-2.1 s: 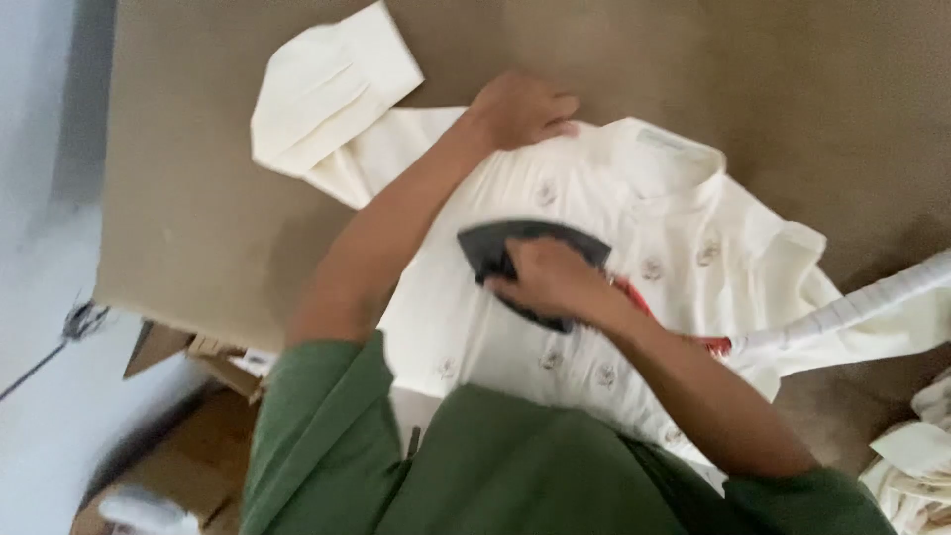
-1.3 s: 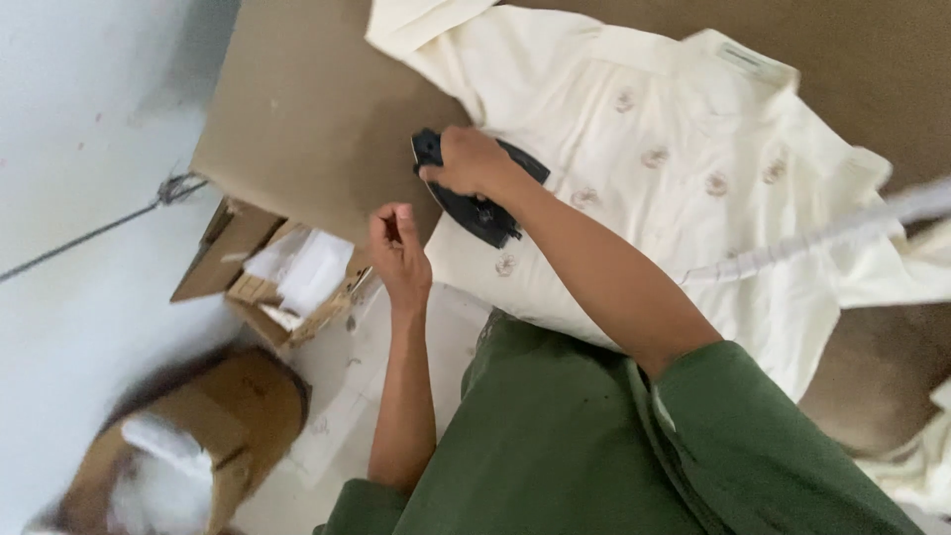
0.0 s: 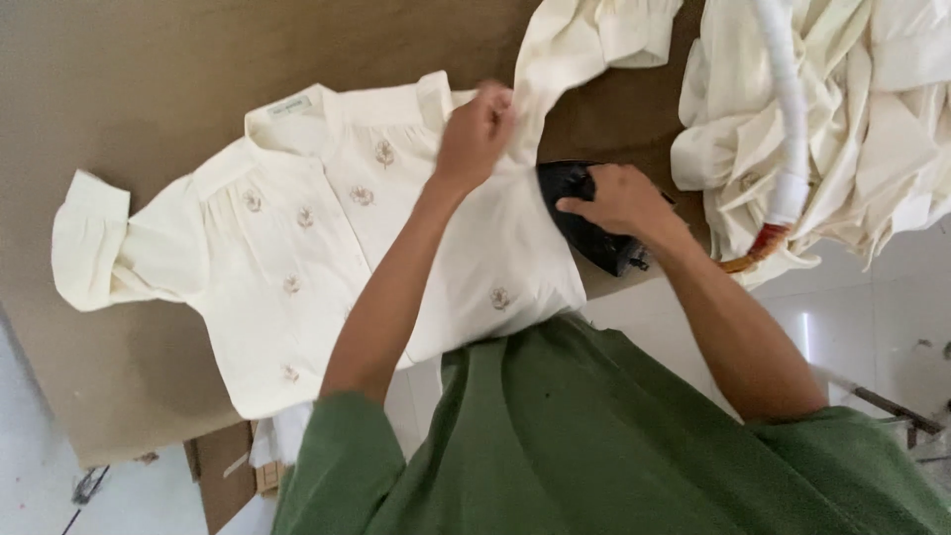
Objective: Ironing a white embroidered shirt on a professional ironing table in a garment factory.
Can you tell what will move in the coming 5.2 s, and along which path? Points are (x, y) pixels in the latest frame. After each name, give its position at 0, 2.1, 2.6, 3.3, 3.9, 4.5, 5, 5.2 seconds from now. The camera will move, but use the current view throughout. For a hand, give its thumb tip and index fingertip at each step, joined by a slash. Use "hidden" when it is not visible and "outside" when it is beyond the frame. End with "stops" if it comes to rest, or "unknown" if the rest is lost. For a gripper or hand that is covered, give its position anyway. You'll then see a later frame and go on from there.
black steam iron: (597, 217) (588, 167) (588, 167) (581, 150) (430, 41) (468, 119) (511, 208) (508, 214)
cream embroidered shirt: (364, 253) (280, 114) (296, 155) (299, 151) (295, 162) (325, 200) (325, 200) (339, 212)
left hand: (510, 106)/(509, 107) (459, 225)/(448, 192) (508, 207)/(490, 179) (546, 218)/(536, 200) (543, 201)/(532, 197) (542, 237)/(536, 210) (400, 319)/(386, 315) (396, 281)/(412, 274)
right hand: (559, 201)/(601, 205) (468, 95)/(477, 60) (532, 188)/(538, 158) (559, 111)/(578, 134) (379, 0)/(431, 16) (420, 94)/(464, 90) (478, 225)/(508, 194) (475, 225)/(488, 197)

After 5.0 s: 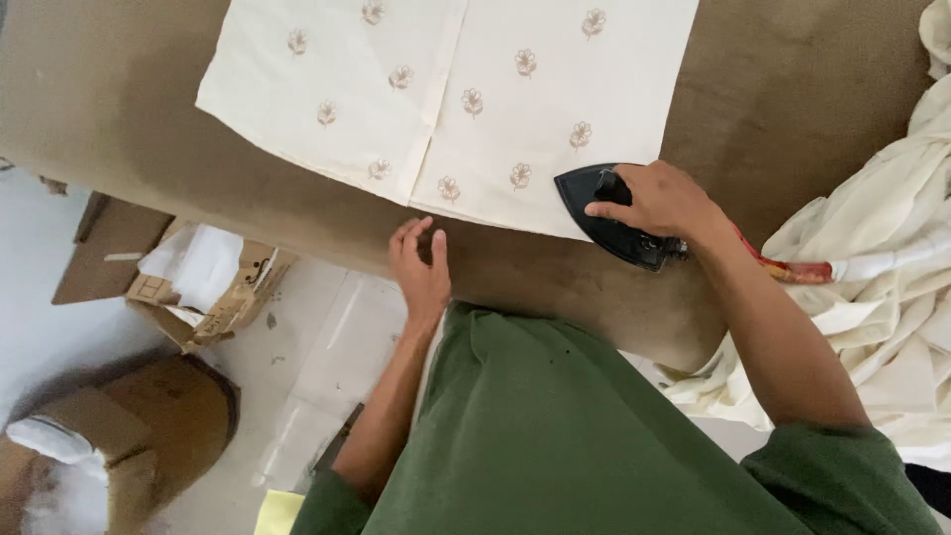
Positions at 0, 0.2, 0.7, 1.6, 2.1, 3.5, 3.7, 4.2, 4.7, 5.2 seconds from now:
black steam iron: (621, 213) (615, 216) (607, 222) (496, 192) (498, 100) (551, 143) (560, 132) (548, 114) (450, 24) (399, 127)
cream embroidered shirt: (453, 89) (452, 100) (463, 87) (447, 32) (446, 30) (453, 67) (432, 43) outside outside (399, 35)
left hand: (449, 234)/(438, 221) (469, 199)/(479, 204) (426, 190)/(420, 219) (422, 185)/(415, 162) (459, 206)/(428, 172) (393, 201)/(403, 188) (384, 185)/(386, 185) (396, 205)/(402, 195) (384, 187)/(393, 188) (318, 176)/(332, 181)
right hand: (593, 206)/(631, 200) (591, 204)/(610, 190) (575, 216)/(608, 208) (438, 166)/(488, 159) (446, 68)/(487, 77) (521, 109)/(562, 89) (452, 191)/(465, 179) (533, 55)/(575, 38) outside (359, 80)/(403, 106)

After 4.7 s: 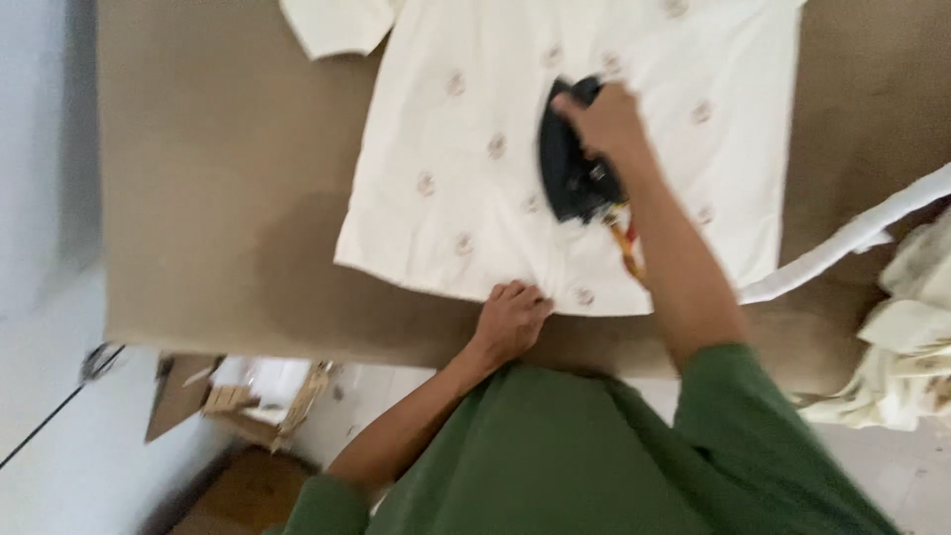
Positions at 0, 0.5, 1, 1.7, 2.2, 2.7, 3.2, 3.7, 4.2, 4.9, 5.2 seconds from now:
black steam iron: (580, 152) (561, 260) (528, 312) (410, 295) (390, 294) (382, 265) (410, 239) (367, 121) (403, 222) (531, 93) (484, 113)
cream embroidered shirt: (572, 141) (563, 188) (552, 211) (556, 184) (556, 184) (583, 76) (532, 35) (533, 72) (541, 110) (561, 128) (566, 139)
left hand: (541, 310)/(546, 307) (475, 314)/(478, 310) (385, 270)/(388, 274) (303, 267)/(272, 264) (296, 332)/(289, 329) outside (333, 125)/(343, 124) (328, 248)/(337, 272) (329, 101)/(328, 103) (361, 128)/(360, 135) (354, 233)/(354, 249)
right hand: (552, 105)/(588, 117) (529, 233)/(567, 244) (482, 322)/(513, 314) (349, 306)/(387, 276) (313, 319)/(351, 290) (324, 294)/(351, 270) (384, 219)/(414, 207) (303, 92)/(340, 91) (352, 205)/(397, 212) (525, 30)/(542, 60) (449, 66)/(475, 84)

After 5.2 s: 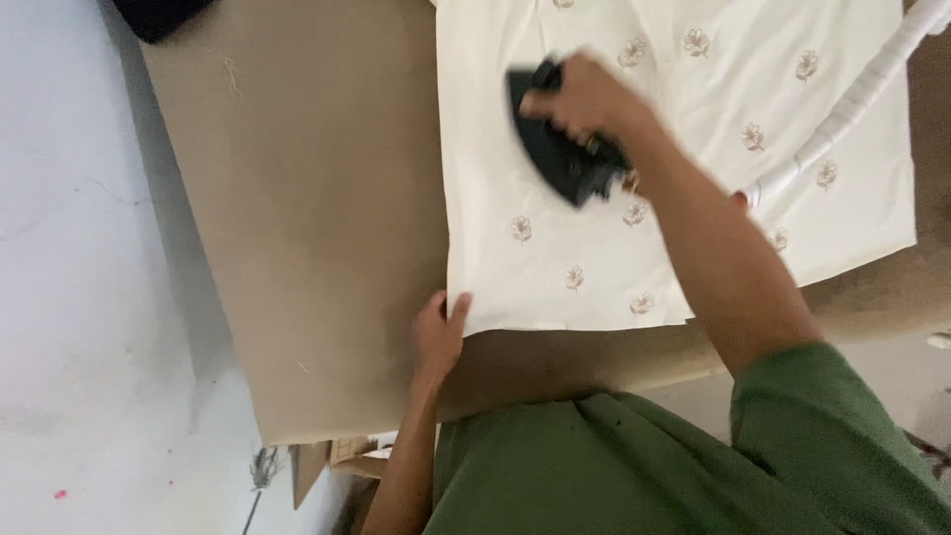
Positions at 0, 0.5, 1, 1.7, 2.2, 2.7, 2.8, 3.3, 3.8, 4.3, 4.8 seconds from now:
black steam iron: (565, 134) (542, 326) (853, 198) outside stops
cream embroidered shirt: (669, 141) (688, 138) (688, 138) (671, 125) (635, 254) (621, 312) (620, 272) (671, 233) (861, 237) (717, 450) (682, 446)
left hand: (468, 294)/(467, 306) (469, 304)/(452, 297) (748, 296)/(735, 255) (484, 279)/(433, 278) (476, 438)/(460, 444) (551, 253)/(523, 220) (538, 192)/(516, 157) (824, 84)/(848, 89) outside outside (696, 226)/(699, 254)
right hand: (530, 103)/(559, 112) (516, 356)/(530, 327) (880, 159)/(886, 172) outside (830, 418)/(840, 433) (818, 241)/(838, 194) (819, 225)/(826, 192) (660, 390)/(647, 386) (759, 344)/(742, 336) outside (611, 281)/(617, 310)

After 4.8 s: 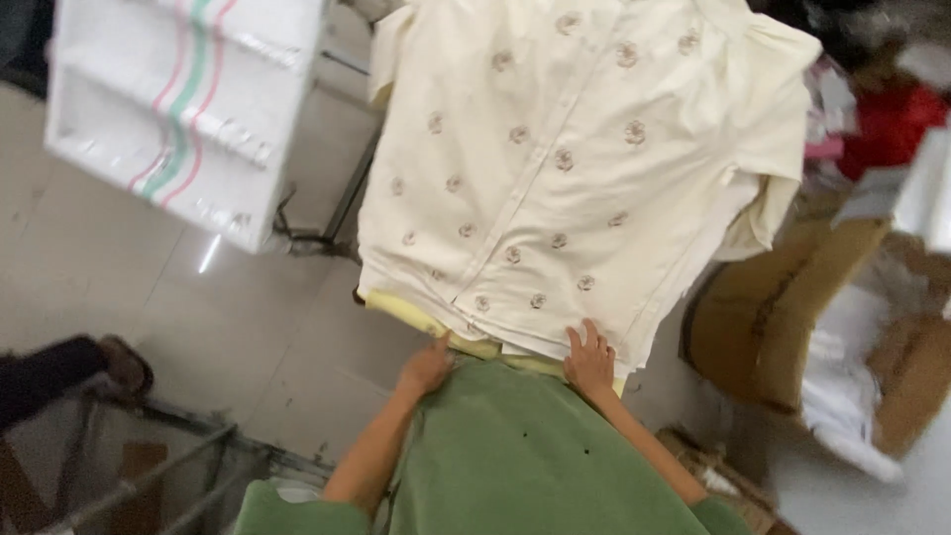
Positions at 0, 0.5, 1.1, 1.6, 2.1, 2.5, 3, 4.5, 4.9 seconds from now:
black steam iron: (245, 431) (245, 431) (245, 431) (362, 420) (550, 523) outside stops
white embroidered shirt: hidden hidden hidden (96, 298) (228, 377) (237, 316) (569, 324) (827, 352) (703, 366)
pile of crumpled cream shirts: (62, 205) (62, 205) (62, 205) (62, 205) (62, 205) (62, 205) (62, 205) (62, 205) (66, 345)
left hand: (454, 366)/(453, 333) (511, 305)/(499, 296) (293, 409)/(271, 418) (332, 375)/(343, 410) (454, 493)/(469, 521) (528, 306)/(525, 332) (731, 374)/(764, 389) (881, 479)/(942, 476) (734, 441)/(749, 436)
right hand: (568, 360)/(569, 329) (545, 285)/(541, 268) (399, 276)/(379, 271) (143, 289)/(102, 285) (485, 329)/(497, 325) (471, 338)/(473, 351) (470, 350)/(455, 385) (425, 359)/(425, 358) (242, 345)/(176, 332)

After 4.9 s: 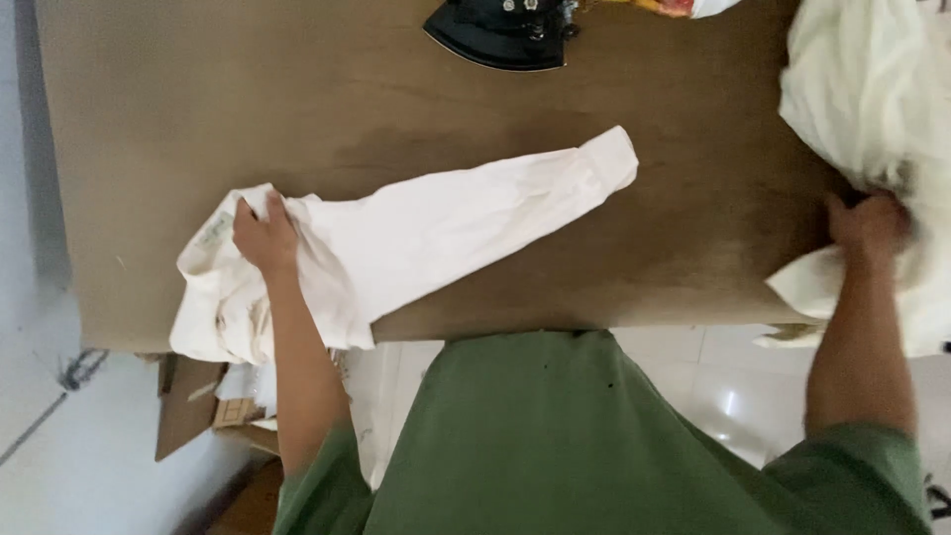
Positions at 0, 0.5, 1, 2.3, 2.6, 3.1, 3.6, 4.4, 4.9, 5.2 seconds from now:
black steam iron: (502, 30) (502, 30) (502, 30) (502, 30) (502, 30) (502, 30) (502, 30) (476, 19) (645, 188) (702, 193)
white embroidered shirt: (319, 267) (321, 267) (324, 264) (324, 275) (325, 271) (321, 258) (319, 259) (331, 245) stops
pile of crumpled cream shirts: (877, 149) (907, 181) stops
left hand: (269, 197)/(243, 205) (252, 201)/(248, 214) (227, 179)/(224, 203) (255, 185)/(247, 205) (249, 184)/(246, 195) (207, 160)/(201, 192) (435, 201)/(397, 168) (486, 218)/(459, 186) (480, 268)/(477, 241) (420, 286)/(439, 256)
right hand: (813, 194)/(869, 195) (602, 127)/(626, 167) (677, 207)/(678, 199) (726, 200)/(743, 236) (677, 195)/(680, 185) (674, 202)/(686, 189) (702, 162)/(708, 180) outside (619, 175)/(652, 156) (678, 188)/(717, 187)

